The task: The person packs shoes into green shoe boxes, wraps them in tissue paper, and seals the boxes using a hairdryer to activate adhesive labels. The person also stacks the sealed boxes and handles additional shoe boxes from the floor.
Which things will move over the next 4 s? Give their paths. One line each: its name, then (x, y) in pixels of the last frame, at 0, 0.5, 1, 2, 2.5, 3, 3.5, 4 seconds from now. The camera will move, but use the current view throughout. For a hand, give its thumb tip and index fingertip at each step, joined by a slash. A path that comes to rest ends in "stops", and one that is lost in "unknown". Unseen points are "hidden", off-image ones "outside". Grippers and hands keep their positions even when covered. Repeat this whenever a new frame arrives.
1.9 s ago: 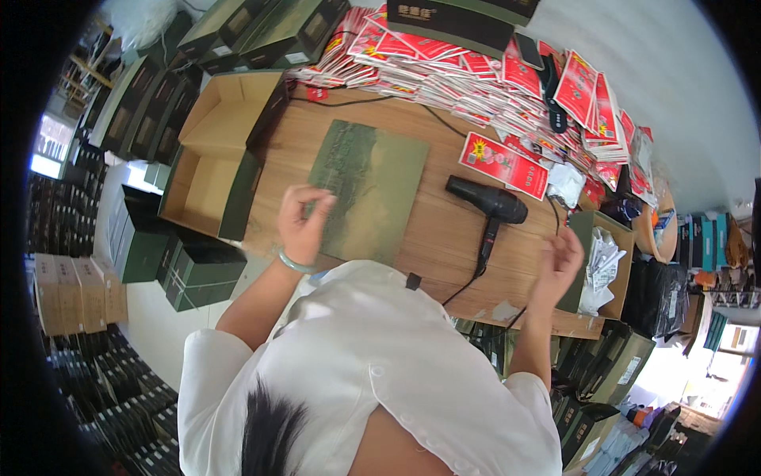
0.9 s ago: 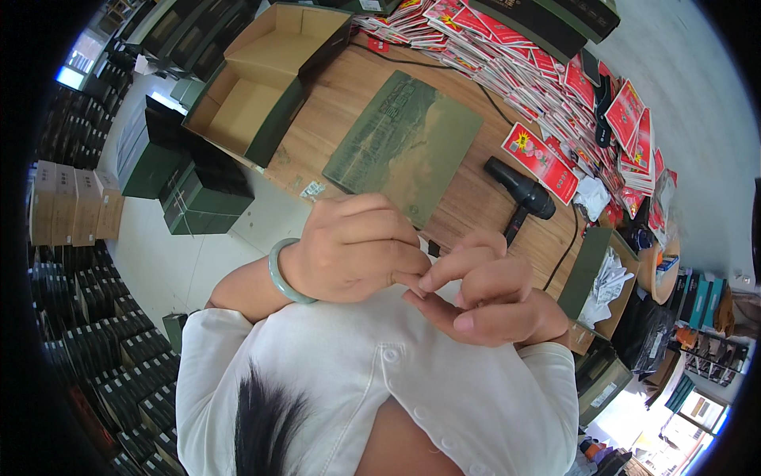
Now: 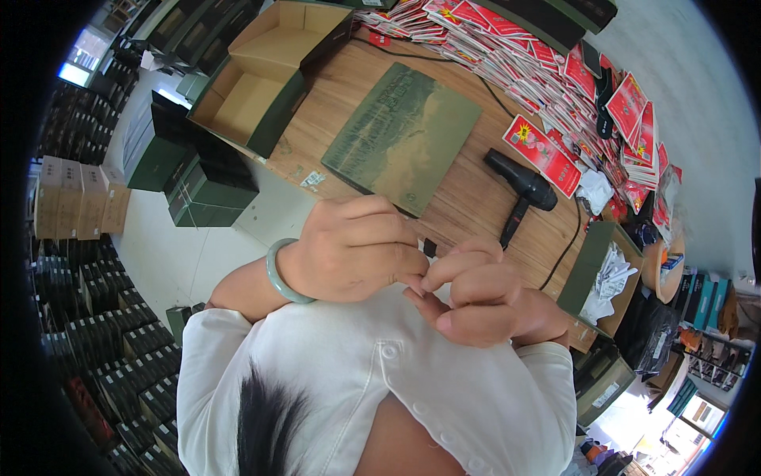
closed green shoe box: (402, 139) (402, 139) (402, 139) (402, 139) (406, 139) (389, 130) (394, 127) (364, 181)
left hand: (414, 273)/(414, 260) (371, 231)/(379, 218) (287, 186)/(288, 168) (315, 142)/(314, 138) (340, 142)/(356, 156) (310, 99)/(330, 132) (312, 100)/(333, 131) (293, 172)/(319, 187)
right hand: (424, 319)/(446, 320) (369, 255)/(369, 270) (280, 193)/(229, 186) (436, 212)/(451, 210) (454, 201)/(435, 197) (438, 174)/(449, 178) (430, 169)/(456, 168) (458, 183)/(426, 177)

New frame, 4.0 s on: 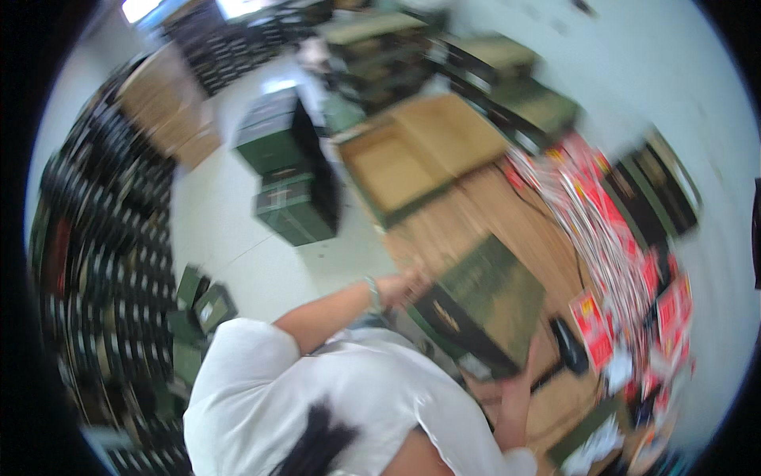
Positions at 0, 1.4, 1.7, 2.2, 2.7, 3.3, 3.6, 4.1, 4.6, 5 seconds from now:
closed green shoe box: (478, 307) (159, 298) (165, 299) (149, 296) (130, 305) (63, 329) (68, 342) (73, 346) stops
left hand: (421, 264)/(427, 283) (157, 336)/(168, 326) (157, 325)/(167, 316) (129, 311)/(146, 309) (124, 328)/(136, 327) (70, 355)/(74, 353) (67, 361)/(74, 364) (76, 364)/(74, 376) (125, 377)/(126, 386) (205, 382)/(208, 384)
right hand: (540, 340)/(518, 323) (159, 265)/(171, 269) (161, 262)/(172, 270) (147, 258)/(155, 269) (127, 272)/(135, 280) (96, 301)/(97, 301) (113, 294)/(117, 295) (116, 298)/(119, 297) (121, 314)/(121, 314) (125, 342)/(127, 344)

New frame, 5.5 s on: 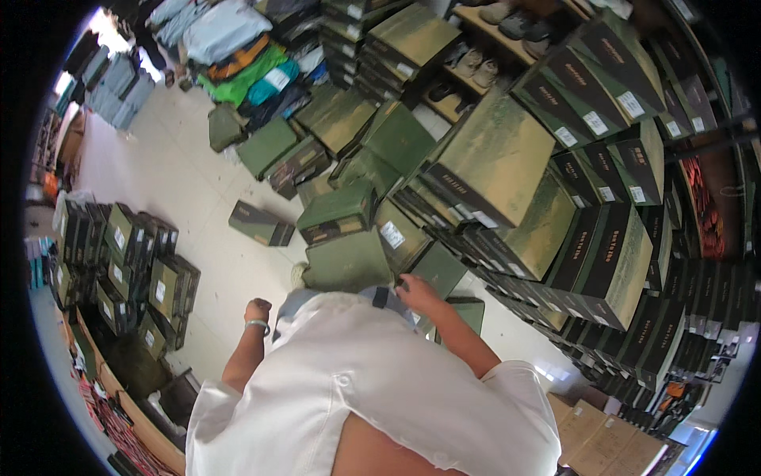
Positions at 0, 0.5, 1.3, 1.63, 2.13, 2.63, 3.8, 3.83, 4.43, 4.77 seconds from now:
left hand: (269, 306)/(267, 306) (225, 297)/(225, 297) (238, 292)/(237, 293) (246, 302)/(242, 301) (240, 294)/(239, 296) (245, 293)/(243, 295) (240, 306)/(241, 304) (242, 307)/(243, 305) (261, 355)/(261, 354) (236, 376)/(235, 373)
right hand: (396, 289)/(402, 275) (374, 268)/(391, 249) (391, 247)/(412, 226) (413, 225)/(436, 206) (428, 207)/(457, 186) (464, 187)/(500, 168) (451, 174)/(461, 164) (438, 188)/(447, 179) (394, 294)/(393, 290) (354, 290)/(357, 283)

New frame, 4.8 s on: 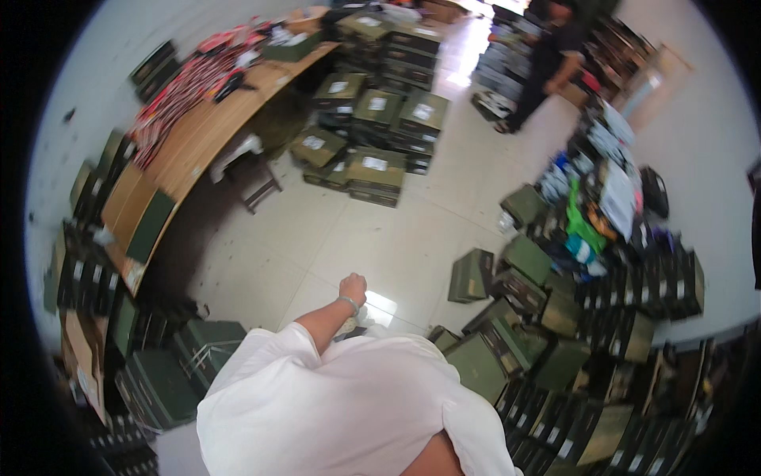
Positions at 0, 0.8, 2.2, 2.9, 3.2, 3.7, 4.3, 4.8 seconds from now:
open empty green shoe box: (137, 214) (137, 214) (124, 197) (132, 199) (128, 200) (145, 205) (170, 154) (170, 153)
left hand: (358, 291)/(361, 290) (282, 367)/(280, 367) (147, 225)/(141, 225) (165, 217)/(161, 217) (160, 215)/(157, 214) (148, 250)/(143, 258) (168, 190)/(165, 199) (170, 198)/(168, 205)
right hand: (468, 388)/(470, 387) (424, 278)/(426, 278) (135, 104)/(137, 104) unknown

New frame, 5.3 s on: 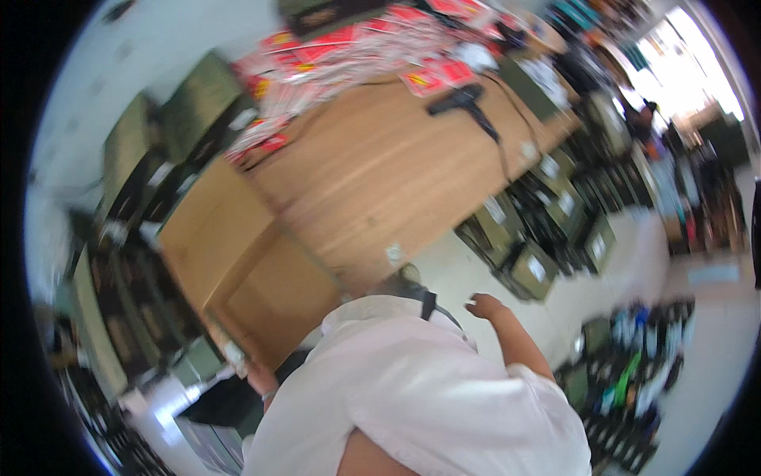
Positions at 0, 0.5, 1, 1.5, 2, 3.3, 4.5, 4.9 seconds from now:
open empty green shoe box: (250, 268) (235, 281) (235, 264) stops
green shoe box with handwritten shipping label: (496, 217) (496, 217) (496, 217) (498, 215) (489, 214) (568, 216) (392, 180) (405, 168)
left hand: (255, 358)/(253, 361) (238, 321)/(217, 312) (406, 164)/(395, 159) (417, 149)/(394, 148) (404, 150)/(390, 160) (446, 166)/(430, 164) (376, 232)/(376, 255) (356, 230)/(366, 234)
right hand: (465, 306)/(472, 298) (473, 338)/(474, 341) (493, 286)/(490, 290) (493, 244)/(488, 252) (469, 243)/(465, 242) (571, 293)/(559, 292) (431, 137)/(435, 114) (463, 135)/(448, 151)

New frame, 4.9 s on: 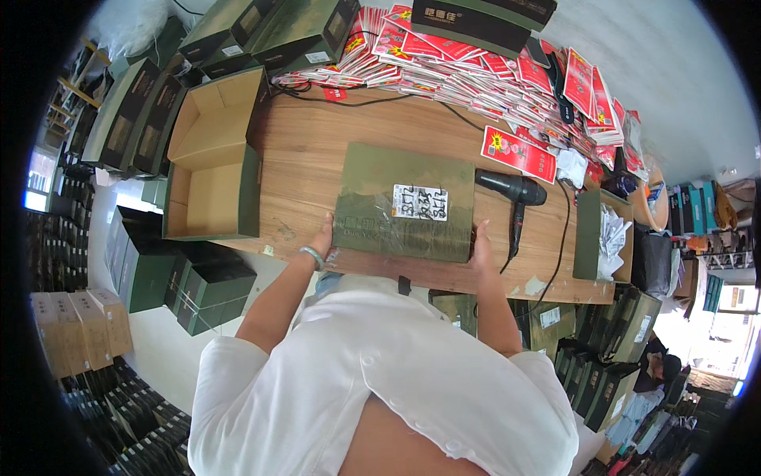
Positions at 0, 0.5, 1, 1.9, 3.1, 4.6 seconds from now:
green shoe box with handwritten shipping label: (407, 202) (411, 187) (419, 152) (430, 143) stops
beige chunky sneaker: hidden (409, 199) (407, 170) (404, 190) (378, 217) (415, 219)
white patterned tissue paper: hidden hidden hidden (373, 224) (158, 188) (128, 301)
left hand: (324, 212)/(335, 222) (298, 154)/(326, 166) (336, 222)/(331, 210) (342, 224)/(347, 206) (164, 249)/(170, 247) (103, 328)/(108, 314)
right hand: (484, 221)/(463, 223) (519, 209)/(495, 212) (424, 228)/(441, 204) (433, 226)/(440, 201) (413, 238)/(424, 199) (246, 199)/(245, 191)

